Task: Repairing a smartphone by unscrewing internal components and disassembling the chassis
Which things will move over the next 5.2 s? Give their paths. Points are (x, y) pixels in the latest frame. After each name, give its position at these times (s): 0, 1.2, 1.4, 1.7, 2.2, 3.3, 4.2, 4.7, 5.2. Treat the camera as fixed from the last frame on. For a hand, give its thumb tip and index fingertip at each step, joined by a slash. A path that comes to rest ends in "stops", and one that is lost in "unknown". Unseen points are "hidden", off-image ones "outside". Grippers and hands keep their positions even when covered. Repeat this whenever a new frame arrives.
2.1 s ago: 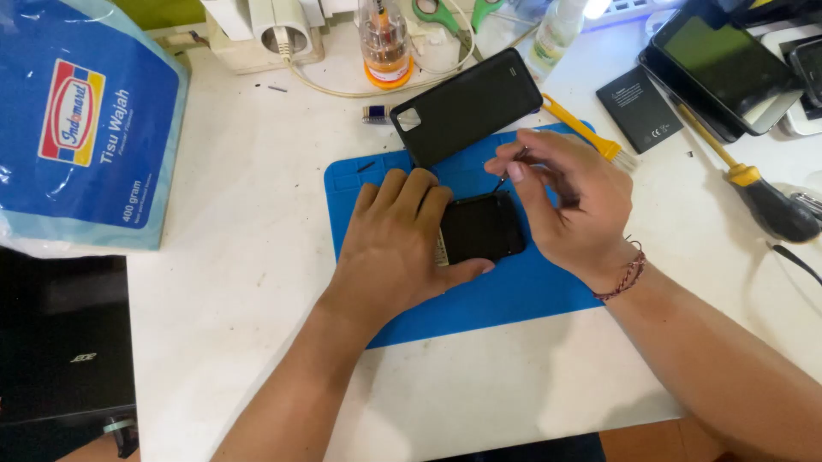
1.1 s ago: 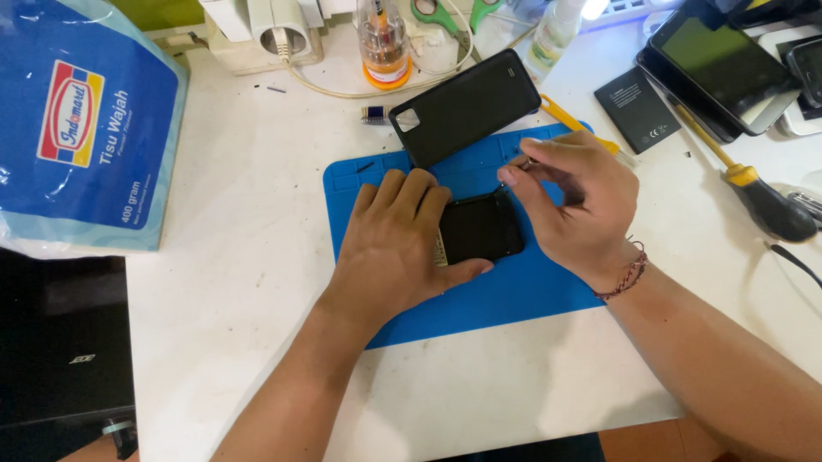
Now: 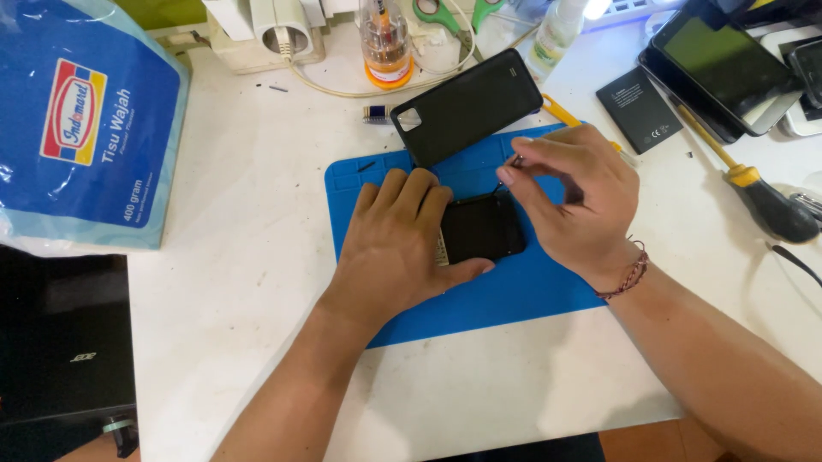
black smartphone without back cover: (453, 232) (450, 234) (451, 234) (451, 234) (450, 234) (449, 234) (481, 238) (491, 249) (491, 249)
small silver precision screwdriver: (510, 171) (510, 165) (515, 162) (512, 166) (507, 168) (510, 171) (542, 141) stops
left hand: (492, 259)/(443, 203) (492, 262)/(444, 202) (495, 260)/(443, 205) (494, 260)/(444, 202) (493, 261)/(441, 204) (493, 259)/(442, 204) (467, 217)/(469, 201) (474, 196)/(485, 194) (468, 194)/(484, 191)
right hand: (502, 164)/(520, 148) (516, 162)/(521, 130) (523, 158)/(534, 125) (517, 162)/(526, 133) (516, 167)/(509, 143) (509, 164)/(518, 140) (550, 124)/(568, 88) stops

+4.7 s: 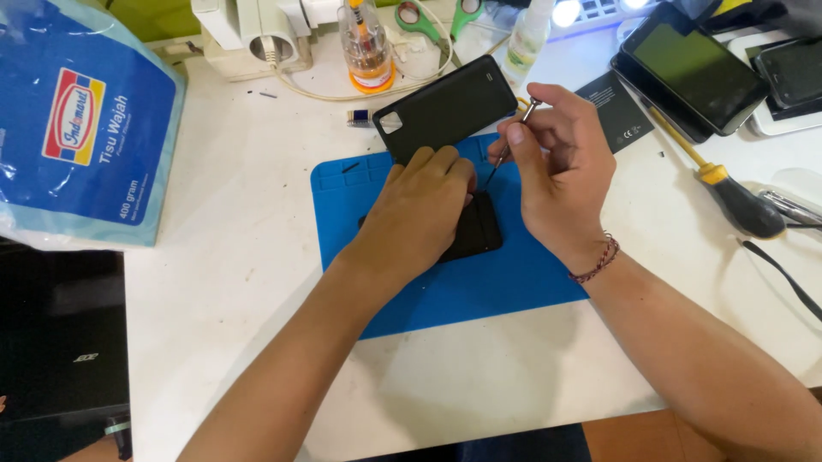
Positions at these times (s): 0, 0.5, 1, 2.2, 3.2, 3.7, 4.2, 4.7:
black smartphone without back cover: (464, 231) (464, 231) (464, 231) (424, 233) stops
small silver precision screwdriver: (511, 141) (511, 142) (510, 143) (518, 142) (463, 181) (459, 183) (464, 173) (435, 180)
left hand: (454, 194)/(464, 192) (449, 193)/(464, 190) (445, 187)/(467, 179) (381, 186)/(376, 202) (435, 225)/(402, 208) (436, 229)/(404, 208) stops
right hand: (515, 125)/(530, 90) (516, 122)/(530, 93) (517, 123)/(529, 92) (523, 127)/(535, 120) (463, 171)/(473, 167) (459, 173)/(469, 169) (459, 169)/(474, 150) (430, 172)/(423, 154)

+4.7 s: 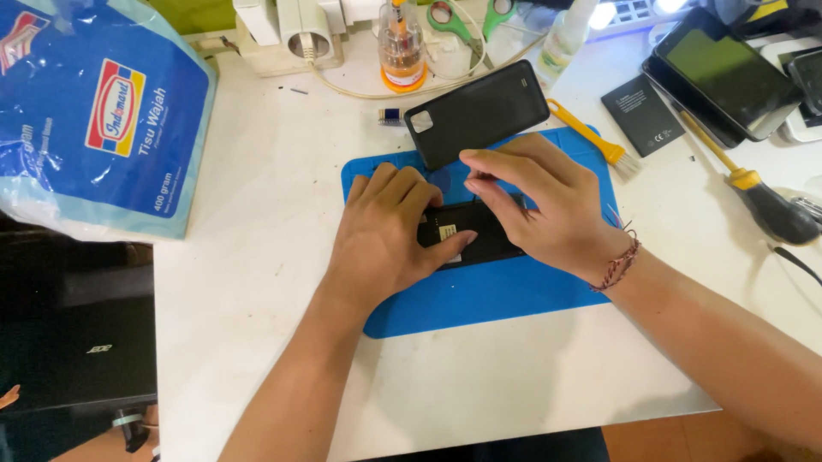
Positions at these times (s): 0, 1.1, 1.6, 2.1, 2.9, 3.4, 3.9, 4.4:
right hand: (471, 171)/(466, 153) (474, 177)/(476, 157) (484, 174)/(489, 164) (494, 169)/(493, 143) (487, 173)/(485, 155) (490, 177)/(497, 153) (495, 169)/(490, 146) (490, 167)/(491, 141)

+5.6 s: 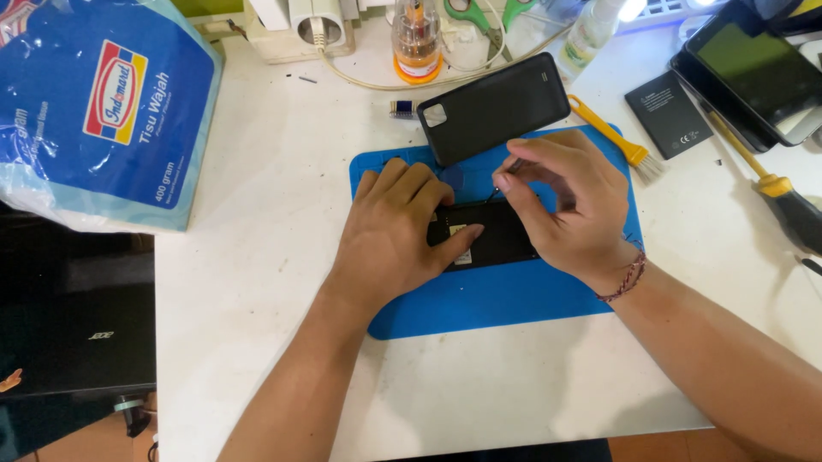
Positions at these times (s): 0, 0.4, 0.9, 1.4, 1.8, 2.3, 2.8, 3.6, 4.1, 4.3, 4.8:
right hand: (503, 169)/(514, 138) (506, 168)/(516, 136) (509, 167)/(518, 139) (507, 174)/(519, 143) (515, 166)/(519, 135) (516, 169)/(519, 139) (510, 172)/(515, 143) (518, 165)/(520, 141) (522, 167)/(528, 143) (522, 164)/(526, 144) (505, 171)/(517, 141)

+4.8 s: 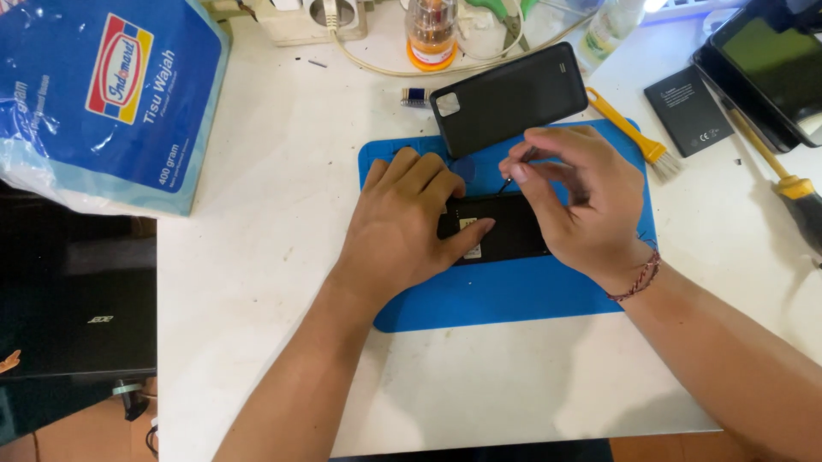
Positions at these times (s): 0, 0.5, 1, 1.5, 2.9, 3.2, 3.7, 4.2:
small silver precision screwdriver: (518, 168) (520, 165) (521, 165) (521, 169) (548, 141) stops
left hand: (487, 221)/(456, 198) (485, 218)/(456, 197) (485, 216)/(456, 196) (487, 216)/(455, 198) (472, 208)/(466, 185) (477, 204)/(486, 181) (492, 192)/(492, 194) (490, 189)/(493, 187)
right hand: (521, 163)/(535, 132) (518, 162)/(535, 131) (515, 164)/(537, 133) (512, 169)/(533, 144) (559, 127)/(578, 95) (560, 127)/(580, 98) stops

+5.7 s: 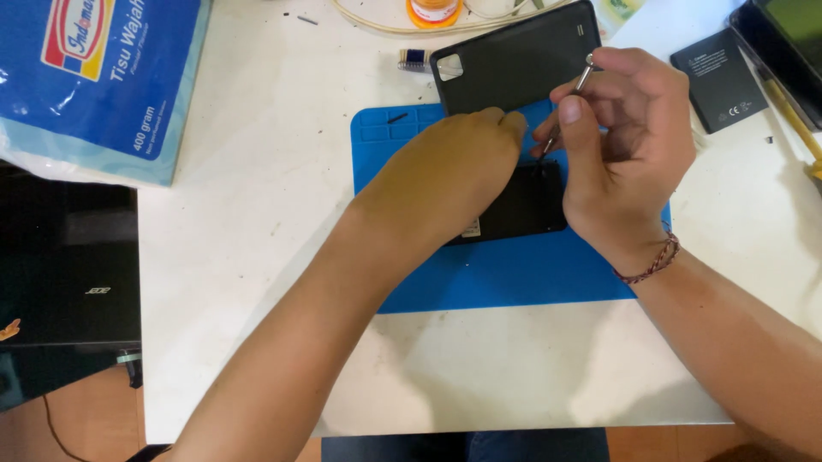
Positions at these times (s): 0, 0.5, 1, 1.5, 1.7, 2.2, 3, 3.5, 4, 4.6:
black smartphone without back cover: (498, 210) (498, 210) (498, 210) (498, 210) (498, 210) (485, 202) (417, 184) (288, 176) (178, 137) (189, 150)
small silver precision screwdriver: (565, 113) (635, 88) (660, 86) (642, 91) (597, 93) (574, 86) (522, 150) (494, 172) (385, 95) (446, 91)
left hand: (465, 174)/(505, 158) (513, 109)/(526, 107) (550, 113)/(560, 107) (508, 102)/(487, 109) (428, 154)/(406, 154) (471, 260)/(419, 170) (396, 184)/(381, 173) (299, 156)/(292, 144) (223, 146)/(240, 127) (258, 154)/(270, 128)
right hand: (572, 98)/(600, 62) (669, 70)/(696, 39) (694, 63)/(722, 36) (669, 67)/(696, 25) (600, 86)/(612, 47) (586, 89)/(576, 76) (487, 169)/(490, 150) (475, 207)/(480, 170) (351, 114)/(384, 114) (413, 93)/(416, 93)

